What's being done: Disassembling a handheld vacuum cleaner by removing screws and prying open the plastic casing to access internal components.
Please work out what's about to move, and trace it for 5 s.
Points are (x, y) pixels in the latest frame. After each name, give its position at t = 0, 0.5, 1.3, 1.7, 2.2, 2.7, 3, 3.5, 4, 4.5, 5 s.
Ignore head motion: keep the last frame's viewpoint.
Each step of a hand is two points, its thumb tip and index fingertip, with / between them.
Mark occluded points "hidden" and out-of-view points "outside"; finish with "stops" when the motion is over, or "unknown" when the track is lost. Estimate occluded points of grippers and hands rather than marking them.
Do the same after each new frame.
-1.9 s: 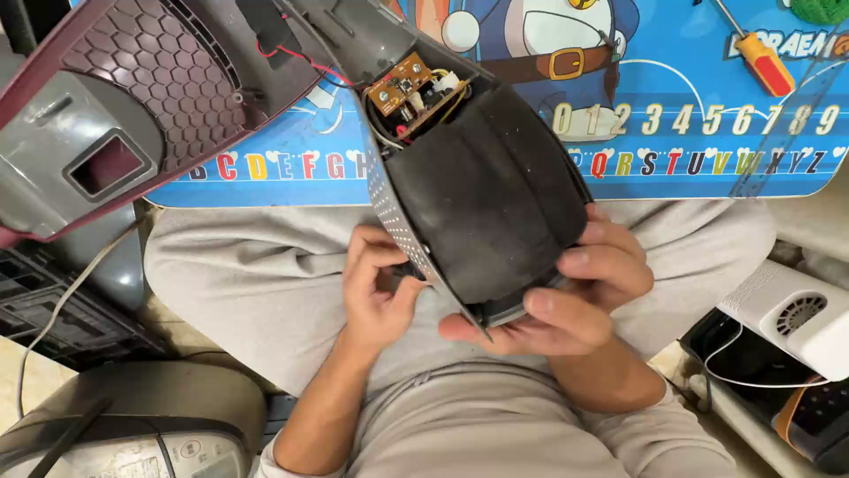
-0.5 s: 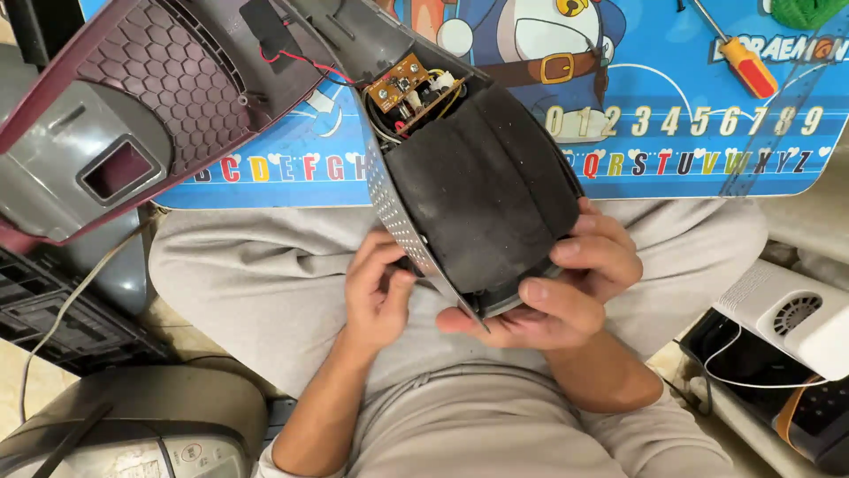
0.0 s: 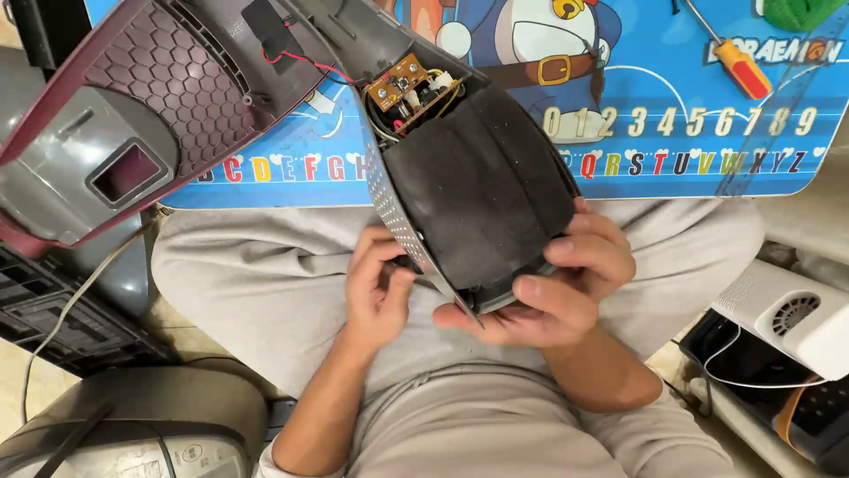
left hand: (414, 269)/(416, 251) (418, 267)/(418, 248) (429, 273)/(404, 252) (425, 285)/(400, 244) (432, 278)/(401, 251) (426, 271)/(403, 252) (399, 257)/(412, 247) (404, 262)/(417, 244) (404, 270)/(415, 244) (426, 277)/(410, 241) (428, 277)/(411, 241)

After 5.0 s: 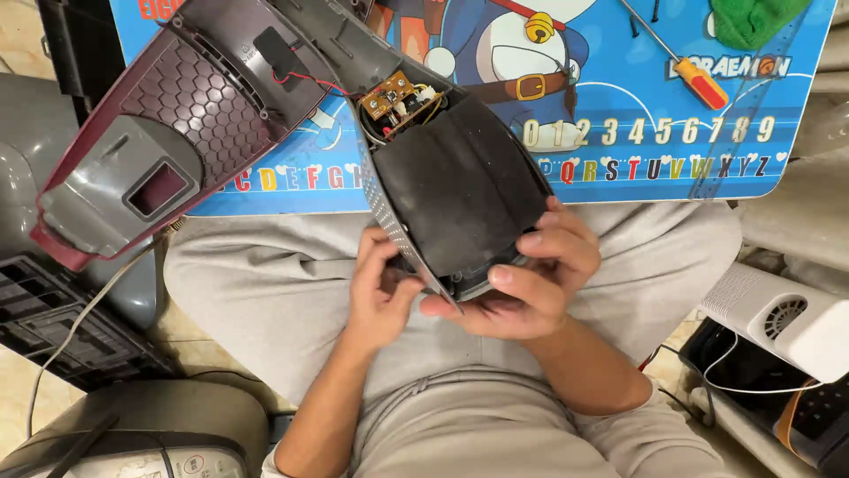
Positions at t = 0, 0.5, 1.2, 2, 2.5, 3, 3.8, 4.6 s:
maroon vacuum cover with honeycomb pattern: (196, 102) (196, 102) (196, 102) (196, 102) (196, 102) (196, 102) (225, 118) (216, 119)
left hand: (424, 279)/(408, 246) (429, 279)/(410, 243) (417, 273)/(405, 250) (402, 272)/(403, 242) (408, 277)/(399, 239) (404, 271)/(404, 237) (421, 263)/(418, 241) (423, 255)/(441, 236)
right hand: (423, 297)/(503, 273) (426, 299)/(505, 272) (429, 300)/(508, 270) (425, 295)/(502, 270) (423, 297)/(503, 270) (424, 292)/(503, 269) (424, 286)/(482, 276) (432, 286)/(495, 275)

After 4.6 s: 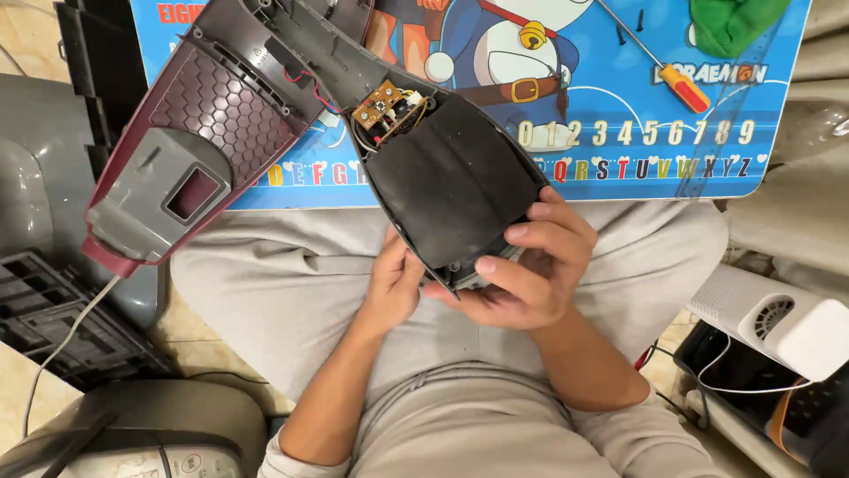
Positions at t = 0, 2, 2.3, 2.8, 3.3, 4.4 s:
grey vacuum body with black inner housing and circuit board: (438, 169) (453, 163) (454, 160) (455, 158) (449, 169) (460, 126)
maroon vacuum cover with honeycomb pattern: (223, 113) (224, 108) (224, 108) (224, 108) (224, 108) (196, 142)
long screwdriver with orange and red handle: (662, 68) (712, 274) (679, 290) (626, 212) (687, 324) (666, 210)
left hand: (421, 250)/(439, 232) (430, 250)/(446, 240) (435, 245)/(448, 239) (433, 246)/(449, 235) (446, 256)/(445, 221) (477, 217)/(464, 177)
right hand: (429, 278)/(489, 265) (641, 261)/(740, 363) (633, 301)/(785, 378) (669, 272)/(672, 220) (559, 319)/(497, 286) (528, 223)/(492, 192)

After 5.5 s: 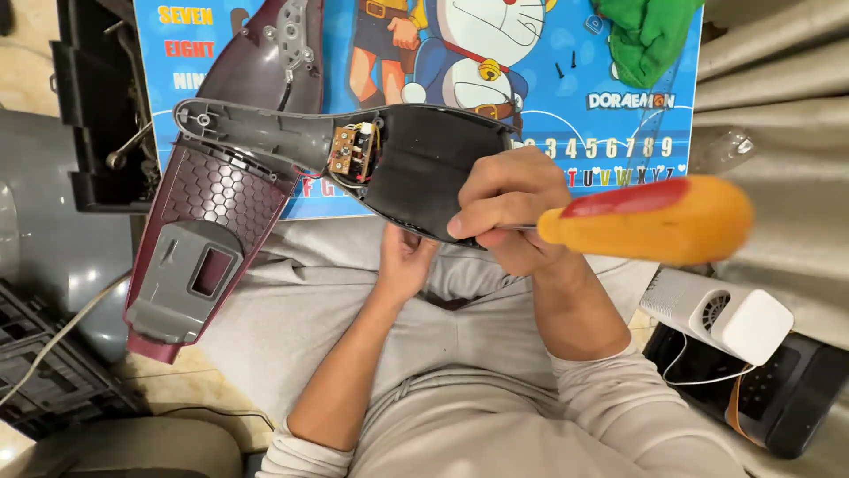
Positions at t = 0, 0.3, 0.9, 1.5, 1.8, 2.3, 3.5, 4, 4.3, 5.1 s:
grey vacuum body with black inner housing and circuit board: (405, 162) (392, 164) (379, 163) (378, 161) (378, 161) (373, 159) (372, 138) (394, 211) (391, 156) (396, 68)
maroon vacuum cover with honeycomb pattern: (223, 197) (228, 199) (223, 195) (223, 195) (223, 195) (223, 195) (223, 195) (223, 195) (218, 203) (241, 168)
long screwdriver with orange and red handle: (547, 227) (520, 235) (583, 200) (569, 222) (581, 211) (601, 227) (623, 57) (579, 74) stops
left hand: (440, 233)/(430, 202) (434, 226)/(438, 204) (432, 233)/(433, 208) (426, 232)/(429, 211) (424, 233)/(428, 214) (419, 231)/(425, 215) (411, 214)/(425, 210) (407, 202)/(419, 181) (435, 218)/(453, 216) (439, 229)/(452, 221)
right hand: (480, 238)/(447, 236) (480, 237)/(449, 242) (529, 221)/(473, 227) (528, 232)/(470, 238) (539, 229)/(480, 233) (684, 207)/(656, 204) (618, 129)/(616, 135) (426, 292)/(522, 125) (436, 232)/(475, 101) (458, 157)/(505, 10)

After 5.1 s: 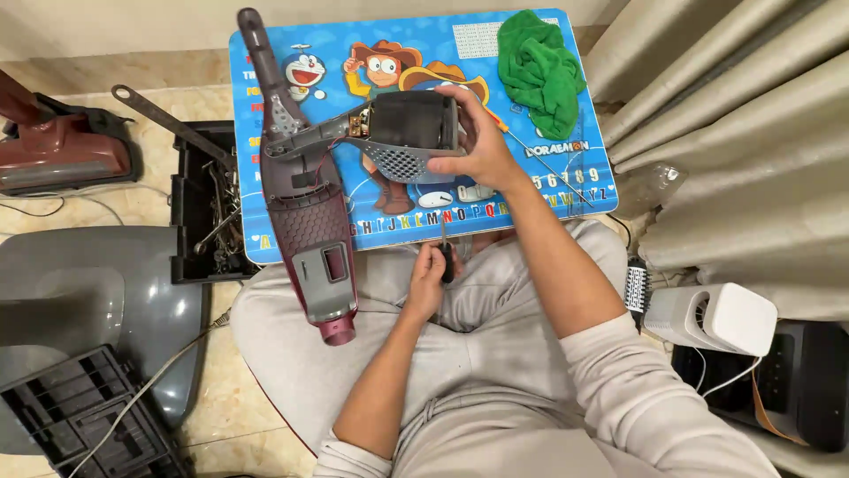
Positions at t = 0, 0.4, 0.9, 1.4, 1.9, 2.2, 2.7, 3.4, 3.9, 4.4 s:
grey vacuum body with black inner housing and circuit board: (391, 129) (408, 143) (408, 138) (408, 138) (400, 147) (409, 167) (409, 167) (412, 153) (412, 178) (352, 218)
maroon vacuum cover with honeycomb pattern: (306, 206) (320, 207) (305, 204) (305, 204) (305, 204) (305, 204) (308, 228) (328, 213) (328, 159) (332, 137)
black-handled screwdriver: (446, 254) (438, 252) (437, 250) (469, 254) (543, 125) (599, 130) (576, 219) (565, 215) stops
left hand: (439, 251)/(450, 246) (425, 247)/(446, 252) (422, 246)/(445, 250) (477, 259)/(465, 238) (473, 177)/(455, 156) (434, 226)/(414, 202) (366, 315)/(273, 295) (460, 190)/(443, 195) (405, 232)/(405, 230) (294, 276)/(301, 264)
right hand: (433, 172)/(439, 93) (446, 197)/(476, 156) (491, 173)/(493, 156) (466, 247)/(459, 238) (588, 164)/(580, 158) (572, 171)/(589, 142) (531, 196)/(527, 203) (550, 176)/(520, 196) (547, 169)/(517, 190) (544, 171)/(534, 200)

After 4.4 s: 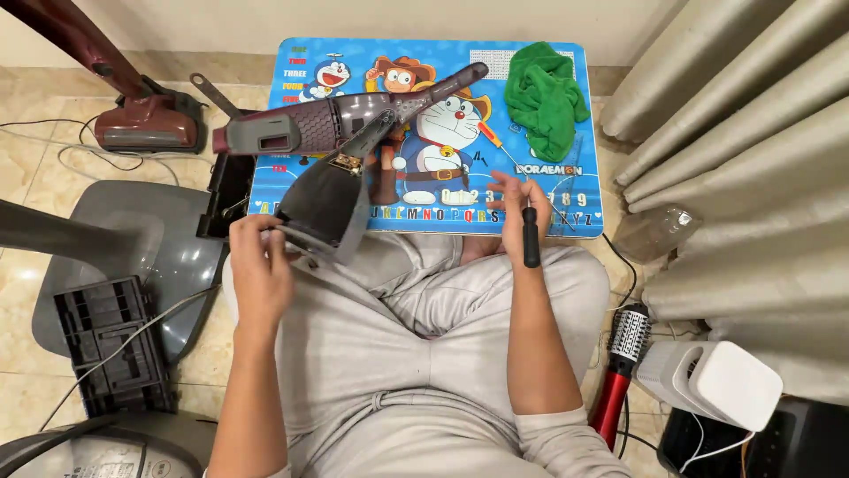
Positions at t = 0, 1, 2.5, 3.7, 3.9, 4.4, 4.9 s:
grey vacuum body with black inner housing and circuit board: (332, 193) (349, 222) (335, 170) stops
maroon vacuum cover with honeycomb pattern: (329, 123) (367, 167) (388, 144) (405, 168) (408, 167) stops
black-handled screwdriver: (529, 219) (544, 223) (500, 261) (493, 175) (487, 175) (489, 203) (481, 200)
left hand: (271, 230)/(279, 222) (312, 242)/(286, 202) (268, 178)/(276, 169) (438, 285)/(441, 254) (438, 283)/(442, 253) (440, 273)/(444, 249) (438, 272)/(448, 258)
right hand: (514, 177)/(505, 206) (518, 196)/(530, 205) (489, 261)/(484, 266) (470, 177)/(474, 178) (475, 180)/(478, 182) (479, 203)/(471, 208) (466, 201)/(460, 205)

